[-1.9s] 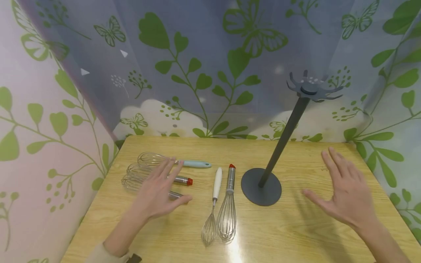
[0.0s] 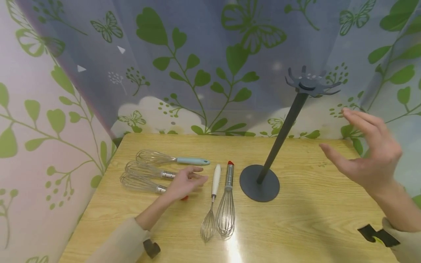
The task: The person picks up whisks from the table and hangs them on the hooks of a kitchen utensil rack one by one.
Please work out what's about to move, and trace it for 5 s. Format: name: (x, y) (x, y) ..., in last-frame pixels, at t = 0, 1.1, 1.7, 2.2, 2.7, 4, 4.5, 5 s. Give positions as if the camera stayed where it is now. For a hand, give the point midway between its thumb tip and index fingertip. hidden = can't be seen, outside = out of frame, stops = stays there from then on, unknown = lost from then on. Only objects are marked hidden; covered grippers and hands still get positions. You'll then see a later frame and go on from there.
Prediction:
left hand: (206, 172) (210, 177) (213, 177) (215, 177) (217, 178) (215, 178) (214, 176) (214, 172)
right hand: (331, 127) (331, 98) (324, 92) (323, 89) (326, 88) stops

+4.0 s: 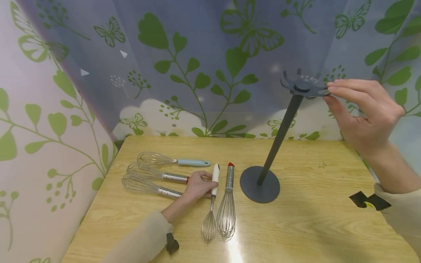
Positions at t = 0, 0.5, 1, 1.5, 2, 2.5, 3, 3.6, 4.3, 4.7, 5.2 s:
white-handled whisk: (212, 201) (212, 199) (212, 195) (215, 195) (222, 191) (231, 187) (235, 182) (239, 179) (252, 172) (259, 166) (263, 160)
left hand: (215, 180) (215, 177) (214, 173) (218, 171) (226, 168) (234, 164) (240, 158) (244, 153) (261, 152) (266, 148) (272, 144)

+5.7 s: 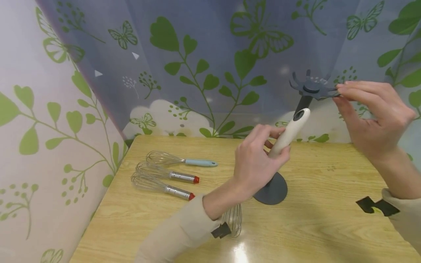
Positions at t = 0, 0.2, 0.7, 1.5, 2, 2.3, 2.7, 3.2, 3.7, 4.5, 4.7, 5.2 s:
white-handled whisk: (274, 154) (275, 152) (277, 144) (279, 136) (281, 129) (280, 127) (280, 126) (280, 126) (281, 129) (286, 133) stops
left hand: (281, 139) (283, 138) (286, 129) (288, 123) (288, 121) (287, 119) (286, 117) (286, 116) (291, 120) (294, 125) stops

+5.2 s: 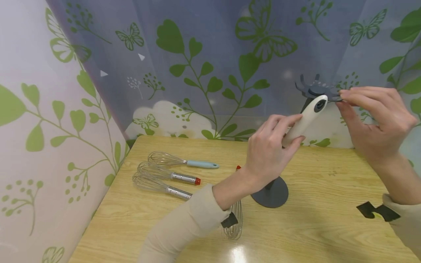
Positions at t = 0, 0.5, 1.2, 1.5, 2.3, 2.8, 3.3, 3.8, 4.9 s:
left hand: (298, 128) (296, 127) (293, 126) (291, 126) (290, 125) (291, 126) (282, 129) (261, 131) (245, 137)
right hand: (336, 95) (334, 98) (329, 98) (328, 99) (323, 97) (323, 98) stops

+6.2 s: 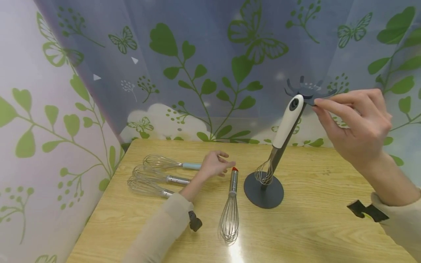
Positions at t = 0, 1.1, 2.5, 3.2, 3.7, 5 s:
steel whisk with red cap: (232, 205) (232, 205) (232, 204) (231, 201) (230, 199) (231, 193)
left hand: (231, 159) (231, 172) (236, 177) (234, 174) (233, 170) (235, 164)

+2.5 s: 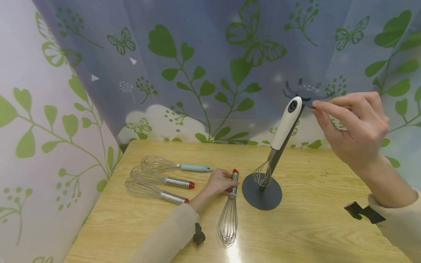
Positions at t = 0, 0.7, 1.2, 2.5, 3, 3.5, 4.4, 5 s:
steel whisk with red cap: (231, 206) (230, 203) (228, 201) (230, 195) (232, 191) (232, 187) (235, 174) (241, 164)
left hand: (234, 178) (232, 175) (232, 172) (233, 165) (234, 160) (235, 155) (240, 145) (246, 137)

